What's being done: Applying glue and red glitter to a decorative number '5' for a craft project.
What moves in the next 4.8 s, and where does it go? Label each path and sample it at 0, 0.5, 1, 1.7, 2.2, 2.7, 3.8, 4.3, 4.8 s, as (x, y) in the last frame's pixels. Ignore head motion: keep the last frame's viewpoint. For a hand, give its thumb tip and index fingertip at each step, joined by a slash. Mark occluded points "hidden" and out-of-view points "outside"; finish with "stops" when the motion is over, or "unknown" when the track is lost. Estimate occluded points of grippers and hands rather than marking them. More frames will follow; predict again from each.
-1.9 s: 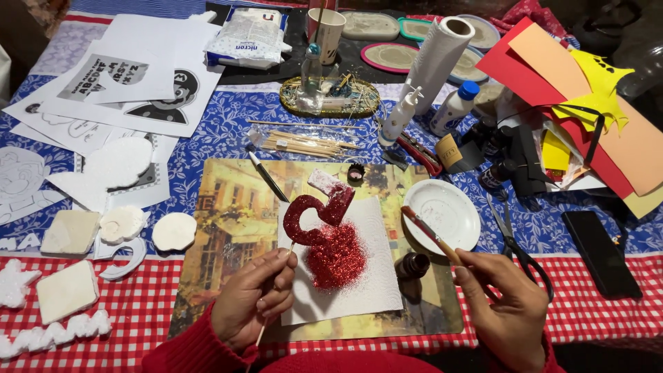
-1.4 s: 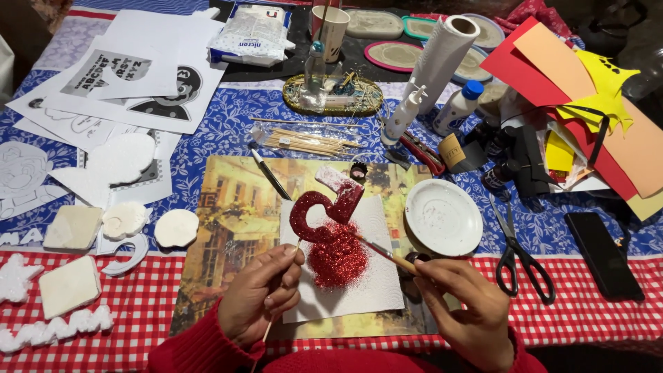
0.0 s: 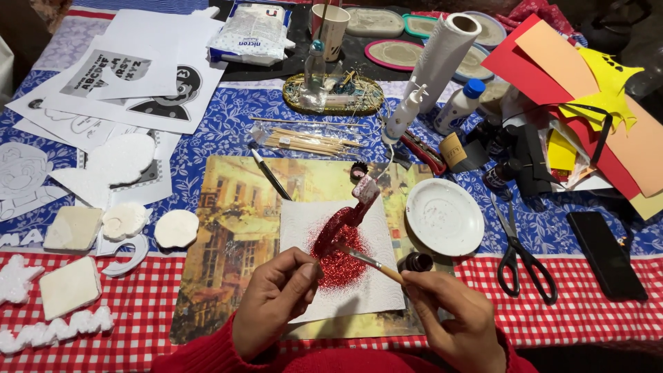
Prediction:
red glitter number 5 on a wooden stick: (345, 220) (345, 218) (341, 214) (345, 215) (344, 220) (333, 220) (332, 236) (331, 250) (329, 252)
wooden-handled paintbrush: (397, 277) (398, 278) (413, 272) (508, 252) (466, 244) (504, 224) (484, 227) stops
small dark glitter jar: (415, 265) (415, 265) (415, 265) (415, 265) (415, 265) (415, 265) (419, 273) (413, 258) (379, 244)
left hand: (310, 268)/(317, 277) (310, 266)/(316, 278) (304, 262)/(314, 272) (304, 258)/(315, 275) (306, 267)/(313, 280) (297, 265)/(307, 277) (293, 276)/(302, 292) (291, 283)/(298, 300) (293, 288)/(298, 304)
right hand: (410, 291)/(409, 273) (410, 293)/(408, 273) (429, 287)/(428, 268) (508, 269)/(523, 252) (482, 259)/(487, 240) (505, 228)/(502, 220) (407, 292)/(420, 252) (408, 282)/(425, 235) (380, 267)/(392, 224)

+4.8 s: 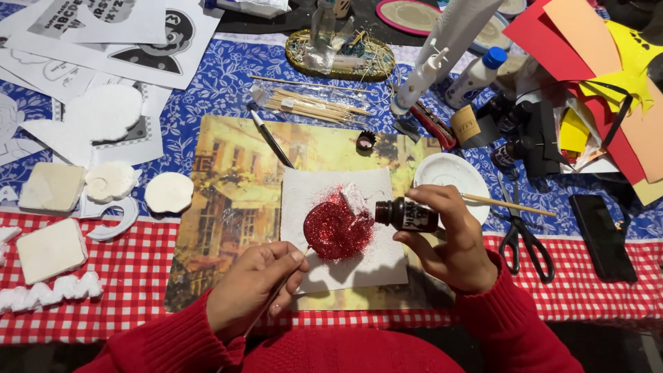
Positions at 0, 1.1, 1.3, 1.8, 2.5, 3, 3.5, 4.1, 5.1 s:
red glitter number 5 on a wooden stick: (337, 221) (334, 220) (334, 220) (335, 221) (339, 227) (340, 229) (344, 234) (344, 238) (346, 239)
small dark glitter jar: (408, 214) (413, 213) (416, 212) (415, 209) (417, 201) (416, 206) (410, 198) (404, 195) (397, 201)
left hand: (298, 256)/(303, 271) (292, 251)/(298, 267) (292, 251)/(298, 269) (293, 253)/(298, 272) (297, 260)/(299, 278) (297, 261)/(302, 278) (300, 266)/(302, 282) stops
right hand: (392, 239)/(410, 194) (398, 234)/(412, 195) (401, 232)/(416, 193) (399, 232)/(412, 194) (401, 224)/(417, 184) (402, 225)/(416, 187) (396, 219)/(409, 182) (392, 215)/(403, 178) (384, 221)/(395, 180)

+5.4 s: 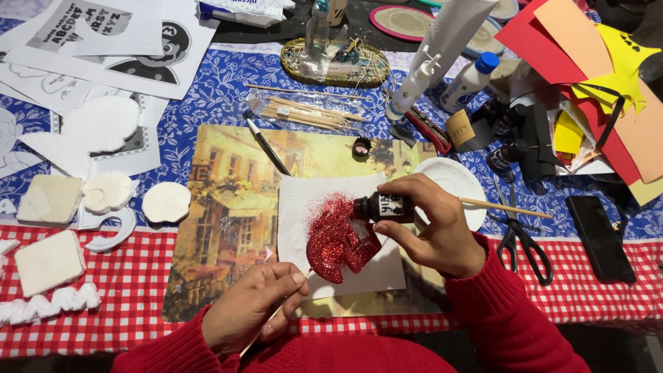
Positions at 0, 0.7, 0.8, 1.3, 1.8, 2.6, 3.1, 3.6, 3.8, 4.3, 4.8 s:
red glitter number 5 on a wooden stick: (341, 245) (338, 241) (337, 239) (338, 239) (330, 230) stops
left hand: (300, 276)/(302, 293) (297, 272)/(298, 289) (295, 271)/(297, 288) (295, 270)/(297, 288) (289, 257)/(287, 276) (299, 237)/(293, 261) (301, 241)/(295, 264) (303, 243)/(296, 265) (304, 244)/(295, 265) (302, 245)/(294, 268) (289, 251)/(287, 271)
right hand: (376, 228)/(384, 189) (380, 235)/(387, 199) (383, 236)/(391, 195) (378, 237)/(385, 197) (384, 233)/(396, 183) (376, 235)/(381, 194) (375, 232)/(381, 195) (376, 222)/(383, 184) (373, 222)/(380, 184) (376, 223)/(383, 187) (387, 236)/(392, 196)

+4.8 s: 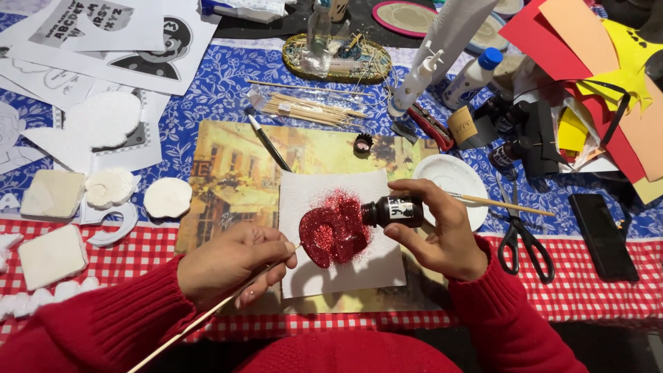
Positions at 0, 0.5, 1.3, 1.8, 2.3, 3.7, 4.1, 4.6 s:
small dark glitter jar: (394, 211) (396, 222) (393, 222) (390, 220) (385, 224) (405, 210) stops
left hand: (289, 246)/(286, 266) (284, 243)/(285, 263) (287, 242)/(289, 261) (288, 242)/(289, 260) (290, 242)/(292, 261) (285, 249)/(287, 264) (286, 248)/(288, 262) (299, 254)/(298, 267)
right hand: (387, 231)/(391, 191) (389, 240)/(396, 200) (385, 243)/(389, 200) (382, 240)/(388, 199) (377, 245)/(384, 205) (392, 229)/(404, 191) (399, 227)/(414, 184) (399, 234)/(412, 189)

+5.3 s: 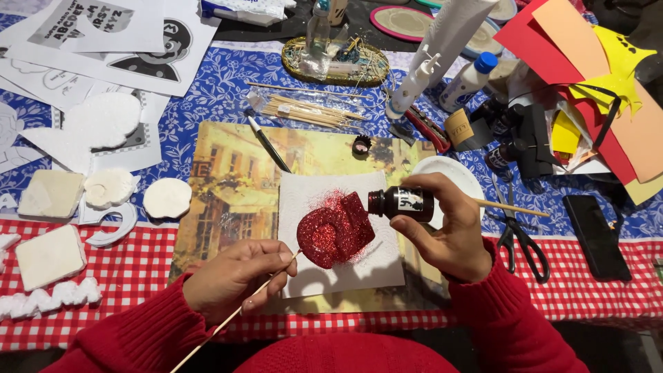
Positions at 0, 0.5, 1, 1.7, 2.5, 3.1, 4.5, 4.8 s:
small dark glitter jar: (402, 203) (405, 199) (403, 207) (396, 210) (404, 203) (407, 203) (421, 208) (426, 215)
left hand: (287, 256)/(290, 272) (288, 261)/(287, 274) (290, 267)/(291, 279) (291, 266)/(291, 279) (290, 269)/(290, 281) (286, 267)/(287, 278) (274, 249)/(275, 245) (282, 252)/(282, 251)
right hand: (392, 221)/(407, 184) (395, 219)/(411, 178) (393, 226)/(405, 188) (387, 229)/(398, 188) (393, 221)/(405, 183) (400, 219)/(411, 182) (418, 226)/(423, 190) (426, 236)/(441, 182)

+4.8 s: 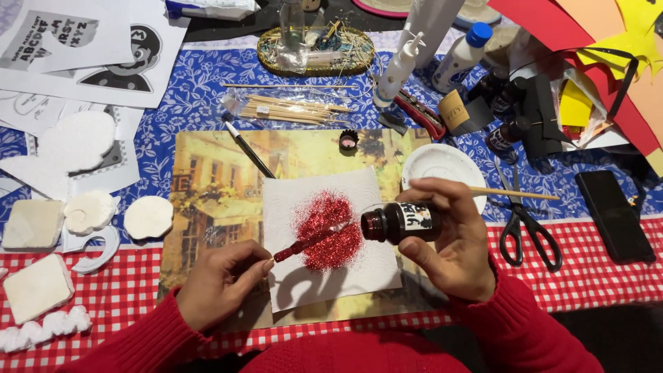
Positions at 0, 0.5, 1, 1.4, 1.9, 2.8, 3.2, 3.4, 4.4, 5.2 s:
small dark glitter jar: (402, 222) (382, 217) (382, 213) (379, 216) (379, 216) (378, 214) (375, 215) (374, 217) (394, 215) (390, 212)
left hand: (267, 264)/(267, 263) (270, 266)/(270, 266) (269, 266)/(270, 267) (271, 267)/(271, 267) (271, 267)/(271, 267) (273, 269)/(272, 269) (273, 269)/(272, 270) (273, 269)/(272, 270) (273, 277)/(276, 279) (273, 280)/(273, 285)
right hand: (402, 245)/(417, 185) (375, 239)/(380, 190) (374, 234)/(380, 190) (371, 238)/(376, 196) (369, 238)/(374, 196) (368, 239)/(374, 188) (365, 239)/(370, 192) (365, 240)/(369, 196) (387, 238)/(402, 185) (381, 238)/(393, 185)

